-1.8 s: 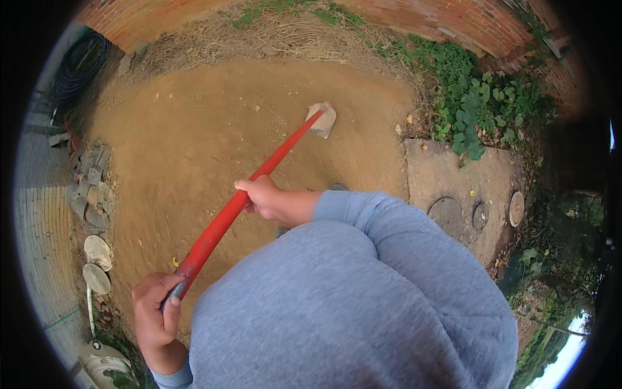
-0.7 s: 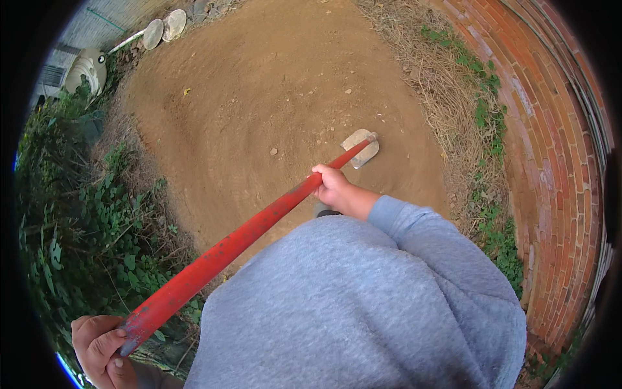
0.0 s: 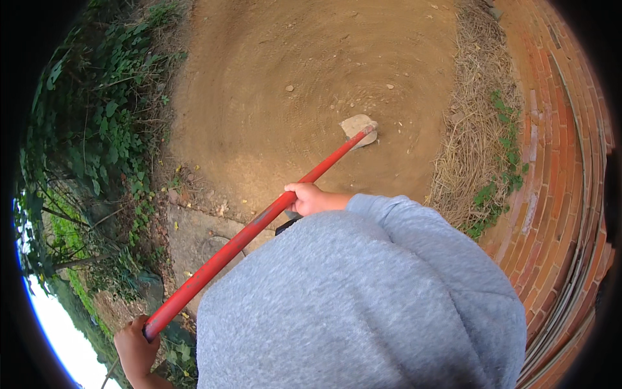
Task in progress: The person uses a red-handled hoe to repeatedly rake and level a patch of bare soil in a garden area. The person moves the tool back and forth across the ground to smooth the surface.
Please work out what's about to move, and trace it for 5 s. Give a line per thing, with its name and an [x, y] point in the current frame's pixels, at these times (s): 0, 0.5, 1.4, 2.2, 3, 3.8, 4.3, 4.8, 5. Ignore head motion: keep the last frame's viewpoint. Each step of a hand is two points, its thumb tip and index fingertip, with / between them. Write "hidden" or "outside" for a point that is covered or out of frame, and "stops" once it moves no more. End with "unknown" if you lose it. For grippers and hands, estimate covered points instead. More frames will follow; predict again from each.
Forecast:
red-handled hoe: [309, 178] [330, 196] [317, 208] [318, 237] [343, 235] [367, 236] [366, 244] [368, 246] [392, 227]
left hand: [155, 341]/[143, 321] [273, 387]/[264, 388] outside outside outside [264, 384]/[254, 382] [248, 384]/[240, 383] [232, 378]/[224, 376] [246, 355]/[243, 356]
right hand: [284, 188]/[285, 188] [315, 208]/[316, 211] [301, 224]/[303, 222] [305, 250]/[306, 246] [323, 240]/[324, 235] [340, 234]/[342, 233] [338, 243]/[340, 242] [338, 242]/[338, 242] [364, 217]/[364, 217]

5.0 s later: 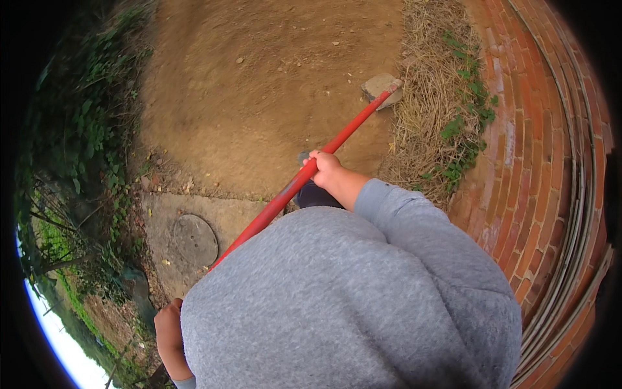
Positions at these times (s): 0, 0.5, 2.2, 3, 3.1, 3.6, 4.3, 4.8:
red-handled hoe: [330, 148] [312, 171] [347, 112] [355, 76] [358, 69] [366, 90] [357, 92] [348, 60]
left hand: [183, 308]/[182, 310] [175, 321]/[166, 320] [246, 367]/[233, 361] [284, 324]/[275, 328] [282, 312]/[276, 318] [278, 339]/[255, 337] [303, 367]/[279, 363] [317, 306]/[307, 313]
right hand: [308, 152]/[309, 153] [287, 177]/[289, 177] [317, 150]/[319, 154] [330, 109]/[330, 112] [333, 100]/[333, 102] [334, 122]/[334, 122] [325, 129]/[324, 130] [320, 95]/[320, 97]

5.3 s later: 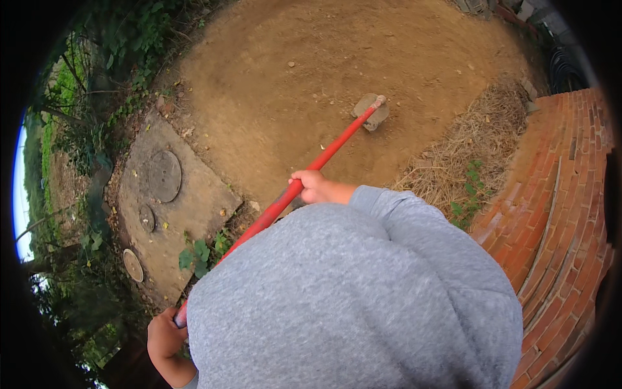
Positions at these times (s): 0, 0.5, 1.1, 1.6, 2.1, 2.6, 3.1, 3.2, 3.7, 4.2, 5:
red-handled hoe: [317, 165] [284, 163] [267, 166] [269, 127] [271, 133] [271, 127] [293, 109] [303, 96] [307, 124] [319, 116] [306, 136]
left hand: [189, 324]/[179, 318] [173, 328]/[164, 321] [162, 325]/[150, 314] [177, 304]/[172, 303] [175, 321]/[163, 311] [169, 302]/[159, 298] [168, 274]/[166, 274] [170, 263]/[171, 265] [158, 263]/[158, 260] [161, 245]/[156, 241] [142, 270]/[132, 257]
right hand: [291, 174]/[293, 173] [265, 176]/[268, 174] [261, 179]/[263, 181] [262, 143]/[265, 144] [257, 157]/[260, 158] [258, 150]/[261, 151] [275, 127]/[277, 128] [283, 115]/[286, 115] [284, 141]/[287, 139] [295, 132]/[297, 132] [277, 150]/[278, 149]

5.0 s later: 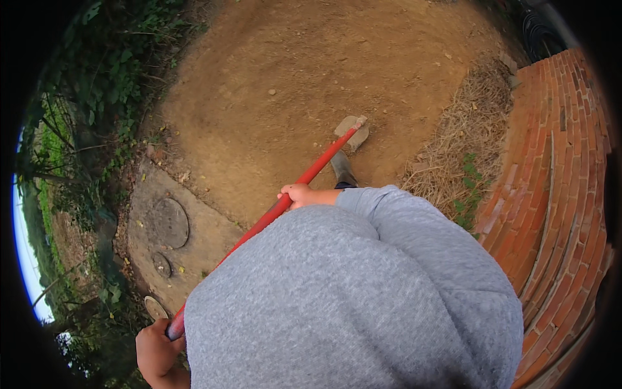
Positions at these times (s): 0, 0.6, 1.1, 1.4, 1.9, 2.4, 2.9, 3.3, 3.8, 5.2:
red-handled hoe: [305, 179] [341, 133] [348, 131] [345, 143] [366, 111] [367, 138] [365, 118] [367, 124] [385, 107] [365, 95]
left hand: [185, 337]/[172, 327] [204, 296]/[195, 290] [202, 323]/[185, 306] [193, 341]/[177, 319] [230, 282]/[217, 277] [217, 289]/[198, 276] [213, 283]/[194, 269] [207, 278]/[193, 266] [233, 223]/[223, 215] [247, 257]/[232, 252]
right hand: [279, 190]/[279, 189] [310, 151]/[312, 150] [315, 148]/[314, 151] [307, 165]/[306, 167] [334, 127]/[334, 128] [328, 154]/[328, 154] [329, 135]/[329, 136] [329, 141]/[328, 141] [349, 121]/[348, 123] [332, 117]/[332, 119]

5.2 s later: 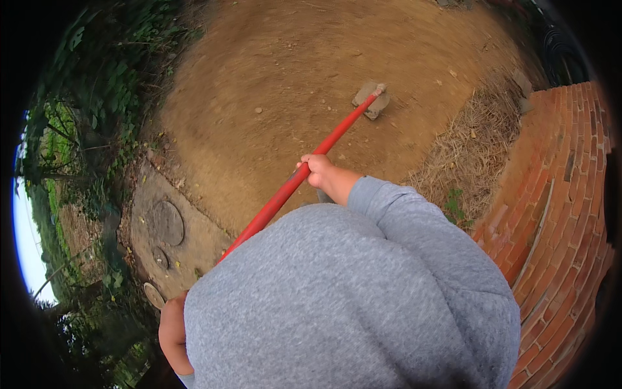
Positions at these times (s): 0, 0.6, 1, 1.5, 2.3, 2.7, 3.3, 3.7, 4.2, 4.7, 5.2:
red-handled hoe: [322, 150] [301, 154] [276, 164] [263, 151] [253, 125] [247, 150] [240, 154] [238, 145] [243, 154] [243, 103] [249, 109]
left hand: [199, 305]/[192, 298] [201, 316]/[198, 311] [188, 320]/[187, 314] [191, 306]/[187, 300] [201, 299]/[199, 292] [197, 331]/[184, 319] [184, 346]/[168, 330] [197, 342]/[183, 329] [198, 343]/[185, 331] [194, 272]/[191, 268] [186, 278]/[182, 269]
right hand: [298, 160]/[300, 159] [285, 166]/[288, 165] [269, 178]/[272, 177] [269, 164]/[272, 163] [264, 143]/[268, 143] [255, 174]/[258, 174] [250, 181]/[254, 184] [244, 170]/[246, 175] [245, 185]/[247, 186] [242, 127]/[244, 127] [243, 132]/[245, 131]

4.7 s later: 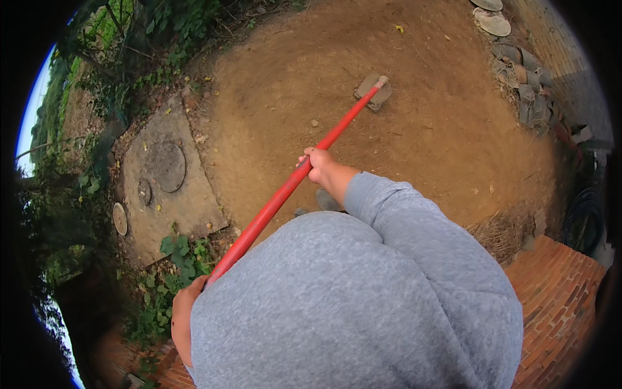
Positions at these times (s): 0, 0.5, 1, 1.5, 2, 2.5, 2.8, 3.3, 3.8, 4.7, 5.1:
red-handled hoe: [325, 144] [326, 153] [344, 156] [354, 152] [344, 170] [353, 185] [368, 178] [359, 202] [359, 197] [365, 219] [394, 206]
left hand: [212, 293]/[207, 284] [200, 292]/[195, 278] [208, 278]/[205, 263] [217, 271]/[212, 257] [197, 292]/[195, 279] [205, 283]/[205, 269] [211, 277]/[212, 259] [200, 281]/[200, 265] [207, 294]/[208, 276] [207, 297]/[205, 277] [225, 295]/[225, 275]
right hand: [303, 151]/[304, 152] [302, 158]/[304, 158] [319, 158]/[320, 157] [325, 153]/[325, 154] [314, 169]/[315, 171] [324, 179]/[324, 179] [338, 171]/[339, 172] [328, 192]/[329, 192] [332, 185]/[332, 187] [338, 197]/[337, 198] [360, 186]/[359, 186]

